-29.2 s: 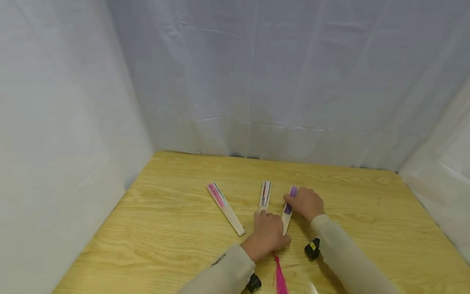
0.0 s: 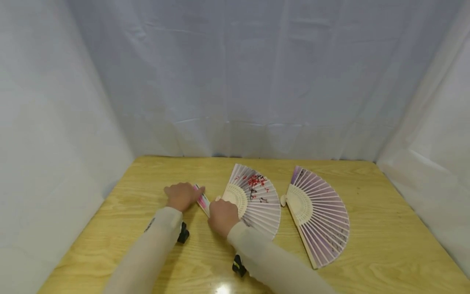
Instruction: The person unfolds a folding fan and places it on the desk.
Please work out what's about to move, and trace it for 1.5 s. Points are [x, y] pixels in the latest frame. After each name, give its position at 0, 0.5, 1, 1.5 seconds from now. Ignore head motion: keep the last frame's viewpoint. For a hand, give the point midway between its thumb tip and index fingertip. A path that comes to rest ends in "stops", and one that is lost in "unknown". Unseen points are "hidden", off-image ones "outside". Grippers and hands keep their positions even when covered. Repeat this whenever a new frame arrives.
pink folding fan: [206, 207] [205, 207] [206, 201] [216, 194]
left hand: [192, 190] [192, 192] [196, 183] [205, 172]
right hand: [209, 214] [207, 216] [204, 212] [213, 201]

